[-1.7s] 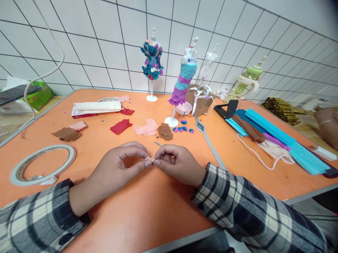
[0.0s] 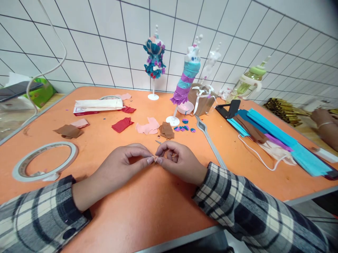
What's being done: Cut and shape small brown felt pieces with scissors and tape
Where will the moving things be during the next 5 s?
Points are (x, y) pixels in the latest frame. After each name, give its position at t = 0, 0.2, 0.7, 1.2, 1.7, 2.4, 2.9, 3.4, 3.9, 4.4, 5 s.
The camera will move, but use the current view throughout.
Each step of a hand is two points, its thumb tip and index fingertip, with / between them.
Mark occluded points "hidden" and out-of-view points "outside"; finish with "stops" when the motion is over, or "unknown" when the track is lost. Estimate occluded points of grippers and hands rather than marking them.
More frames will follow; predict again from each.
small folded brown and pink felt piece: (155, 159) (155, 160) (155, 159) (154, 155) (155, 156) (156, 154) (156, 154) (155, 157) (156, 163) (157, 165) (157, 151)
left hand: (154, 159)/(156, 163) (154, 160)/(156, 164) (156, 158)/(156, 162) (156, 161)/(156, 163) (155, 162)/(156, 163) (157, 157)/(157, 152) (156, 157)/(155, 149) (156, 158)/(154, 161) (155, 161)/(154, 163) (156, 163)/(155, 165) (156, 159)/(155, 144)
right hand: (155, 161)/(158, 159) (155, 161)/(159, 161) (155, 162)/(159, 161) (154, 160)/(159, 159) (153, 160)/(159, 161) (158, 155)/(158, 156) (155, 155)/(160, 157) (156, 159)/(157, 154) (156, 162)/(159, 161) (155, 163)/(158, 161) (159, 153)/(161, 154)

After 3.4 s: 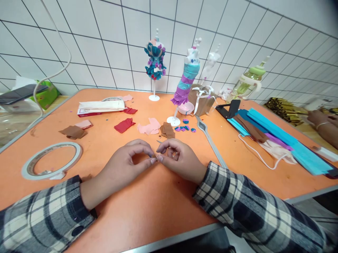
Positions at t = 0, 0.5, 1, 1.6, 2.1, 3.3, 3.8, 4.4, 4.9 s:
small folded brown and pink felt piece: (157, 156) (157, 162) (159, 164) (158, 151) (157, 154) (158, 154) (160, 155) (159, 157) (157, 157)
left hand: (158, 157)/(155, 160) (157, 160)/(156, 163) (158, 162)/(157, 164) (157, 158)/(156, 144) (158, 160)/(155, 163) (156, 158)/(153, 162) (157, 158)/(157, 157) (157, 159)/(155, 162) (157, 158)/(156, 161)
right hand: (157, 158)/(158, 153) (158, 161)/(160, 160) (157, 162)/(160, 160) (160, 153)/(162, 153) (154, 161)/(160, 158) (152, 164)/(159, 161) (153, 164)/(160, 162) (161, 156)/(158, 155) (157, 157)/(160, 156)

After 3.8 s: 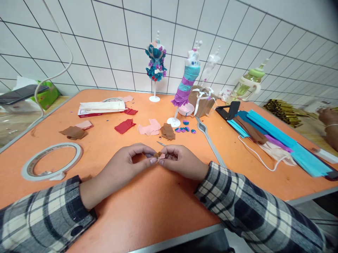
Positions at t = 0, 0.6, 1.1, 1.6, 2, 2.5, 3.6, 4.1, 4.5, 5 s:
small folded brown and pink felt piece: (161, 156) (160, 158) (158, 158) (149, 146) (147, 146) (140, 139) (151, 146) stops
small silver scissors: (161, 144) (161, 144) (161, 144) (168, 148) (168, 149) (165, 145) (157, 163) stops
left hand: (158, 159)/(157, 158) (157, 160)/(156, 163) (158, 160)/(156, 162) (150, 148)/(149, 150) (148, 147)/(147, 148) (142, 140)/(142, 141) (154, 150)/(154, 152) stops
right hand: (154, 165)/(160, 163) (161, 157)/(159, 156) (158, 158)/(160, 157) (174, 153)/(172, 151) (173, 153)/(173, 151) (163, 157)/(164, 151) (146, 180)/(158, 169) stops

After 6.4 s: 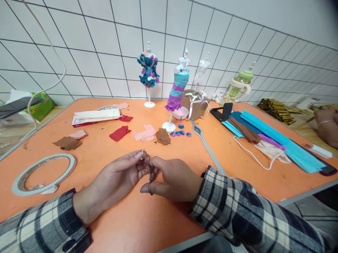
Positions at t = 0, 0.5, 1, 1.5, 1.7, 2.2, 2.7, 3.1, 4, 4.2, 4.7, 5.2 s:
small folded brown and pink felt piece: (142, 153) (140, 153) (142, 150) (146, 156) (145, 155) (151, 157) (152, 160) (151, 159) (173, 134) (190, 130) (187, 129) hidden
small silver scissors: (151, 172) (159, 156) (165, 164) (166, 165) (160, 170) (164, 170) stops
left hand: (142, 153)/(145, 156) (139, 154)/(140, 156) (142, 155)/(143, 154) (147, 157)/(147, 161) (148, 155)/(148, 159) (151, 158)/(151, 162) (151, 162)/(152, 165) (150, 164)/(153, 163) (148, 163)/(152, 153) (149, 164)/(153, 157) (150, 165)/(156, 159) (135, 141)/(141, 138)
right hand: (141, 191)/(150, 175) (154, 172)/(160, 158) (165, 176)/(169, 165) (165, 182)/(172, 174) (162, 185)/(165, 177) (151, 159)/(152, 155) (153, 161)/(155, 160) (153, 160)/(151, 154) (174, 135)/(173, 133) (189, 128)/(189, 127) (189, 129)/(188, 130) (172, 140)/(169, 141)

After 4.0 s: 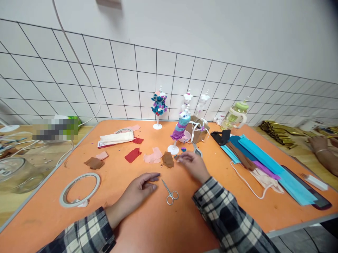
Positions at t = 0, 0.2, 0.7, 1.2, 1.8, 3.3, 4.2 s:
small folded brown and pink felt piece: (177, 158) (192, 152) (190, 151) hidden hidden (188, 151) hidden
small silver scissors: (170, 193) (170, 193) (170, 193) (170, 193) (173, 177) (179, 180) hidden
left hand: (157, 185)/(160, 175) (158, 186)/(161, 179) (158, 187)/(163, 181) (147, 163)/(151, 160) (144, 170)/(144, 168) (140, 164)/(142, 166) (102, 164)/(102, 165)
right hand: (178, 160)/(178, 158) (191, 152)/(192, 150) (192, 152)/(191, 153) (177, 166)/(174, 166) (175, 179)/(172, 176) (205, 134)/(206, 135) (170, 172)/(163, 172)

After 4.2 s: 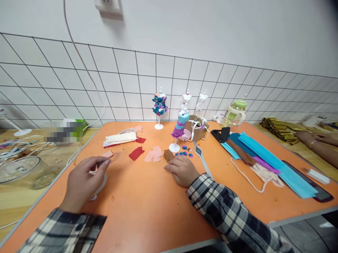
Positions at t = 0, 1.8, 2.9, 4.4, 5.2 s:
white tape roll: (99, 184) (110, 182) (164, 176) (166, 174) (157, 171)
left hand: (109, 160)/(109, 161) (111, 187)/(105, 194) (169, 185)/(165, 171) (162, 185)/(170, 179) (157, 184)/(165, 178)
right hand: (171, 168)/(165, 169) (173, 164)/(167, 156) (164, 182)/(162, 178) (173, 168)/(173, 177) (167, 178)/(164, 183)

